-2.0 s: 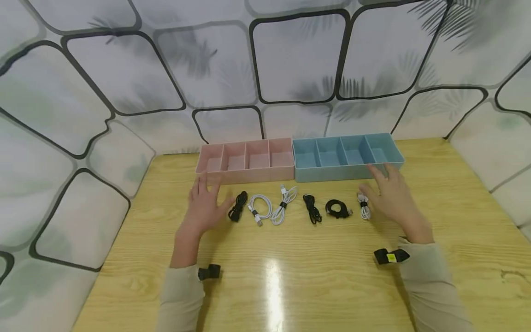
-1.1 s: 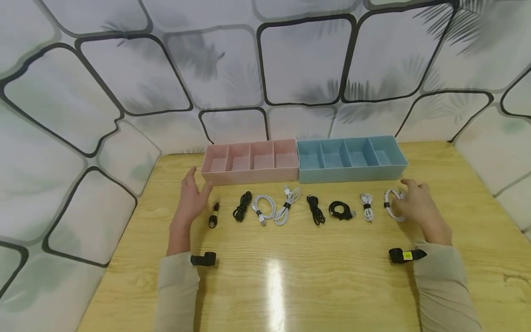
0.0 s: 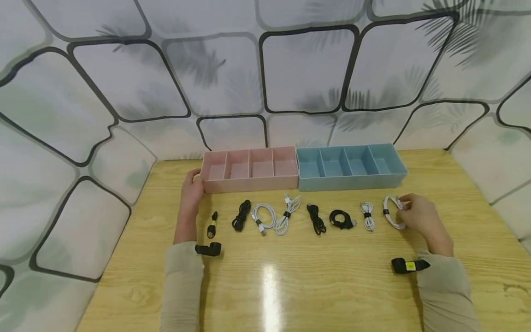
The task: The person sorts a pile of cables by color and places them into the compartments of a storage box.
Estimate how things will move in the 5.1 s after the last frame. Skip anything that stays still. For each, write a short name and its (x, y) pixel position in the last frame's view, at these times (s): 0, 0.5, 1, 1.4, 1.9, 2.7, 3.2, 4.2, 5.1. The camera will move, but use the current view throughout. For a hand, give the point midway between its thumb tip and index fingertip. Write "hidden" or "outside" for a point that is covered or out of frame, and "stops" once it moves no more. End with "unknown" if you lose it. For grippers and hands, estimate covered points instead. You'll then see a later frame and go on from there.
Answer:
white looped cable with black tie: (393, 212) (381, 193) (350, 181) (301, 173) (235, 172) (218, 168) (220, 171) (215, 173) (215, 173)
right hand: (400, 206) (386, 187) (354, 174) (305, 166) (240, 166) (220, 161) (220, 162) (231, 158) (302, 165)

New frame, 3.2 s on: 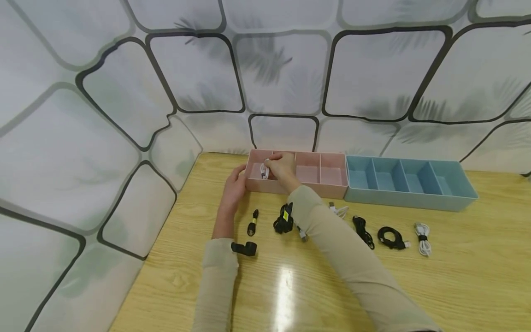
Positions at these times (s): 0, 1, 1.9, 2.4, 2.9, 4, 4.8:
small white bundled cable: (423, 239) (423, 239) (423, 239) (423, 239) (425, 238) (377, 209) (308, 176)
right hand: (266, 161) (279, 157) (355, 174) (407, 211) (419, 234) (373, 206) (308, 176)

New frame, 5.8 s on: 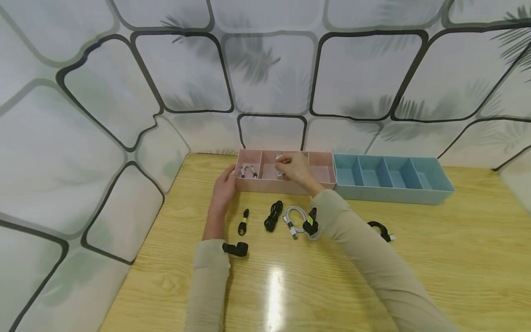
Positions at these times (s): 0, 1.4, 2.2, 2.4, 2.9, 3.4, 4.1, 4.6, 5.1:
white round coiled cable: (295, 220) (295, 220) (295, 220) (295, 220) (296, 220) (295, 221) (294, 179) (296, 165) (297, 167)
right hand: (275, 163) (289, 168) (305, 189) (301, 198) (299, 208) (300, 211) (304, 175) (305, 160) (305, 161)

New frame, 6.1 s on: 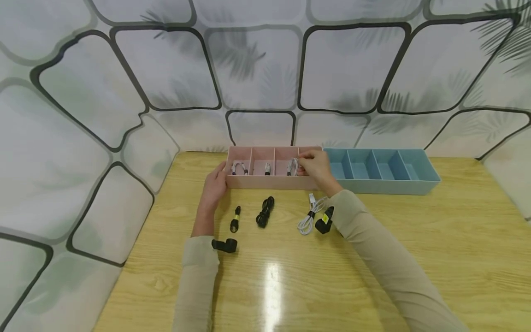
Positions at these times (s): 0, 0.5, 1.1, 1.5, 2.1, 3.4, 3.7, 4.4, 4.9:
white figure-eight cable bundle: (311, 214) (311, 214) (311, 214) (311, 214) (312, 204) (314, 160) (313, 160) (310, 168) (309, 166)
right hand: (298, 158) (302, 160) (316, 185) (320, 199) (322, 193) (325, 148) (325, 147) (312, 159) (311, 160)

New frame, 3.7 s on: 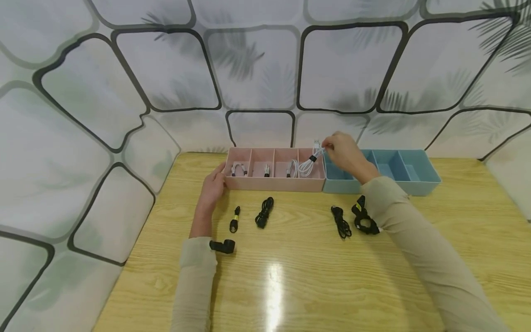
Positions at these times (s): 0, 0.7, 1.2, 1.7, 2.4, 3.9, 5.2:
black round coiled cable: (365, 224) (365, 224) (365, 224) (365, 224) (365, 224) (346, 166) (334, 176)
right hand: (324, 147) (312, 159) (311, 160) (318, 165) (358, 206) (351, 163) (337, 216)

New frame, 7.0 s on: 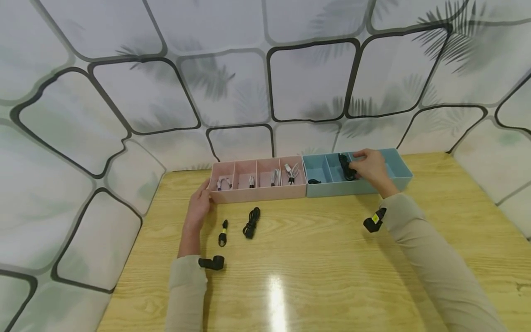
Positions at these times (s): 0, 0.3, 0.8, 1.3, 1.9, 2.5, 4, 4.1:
black bundled cable: (347, 167) (346, 169) (335, 175) (335, 175) (335, 175) (335, 175) (335, 175) hidden
thick black bundled cable: (251, 223) (251, 223) (251, 223) (251, 223) (251, 223) (252, 222) (306, 194) (325, 180)
right hand: (350, 160) (351, 159) (350, 159) (336, 163) (281, 199) (252, 209) (306, 184) (327, 170)

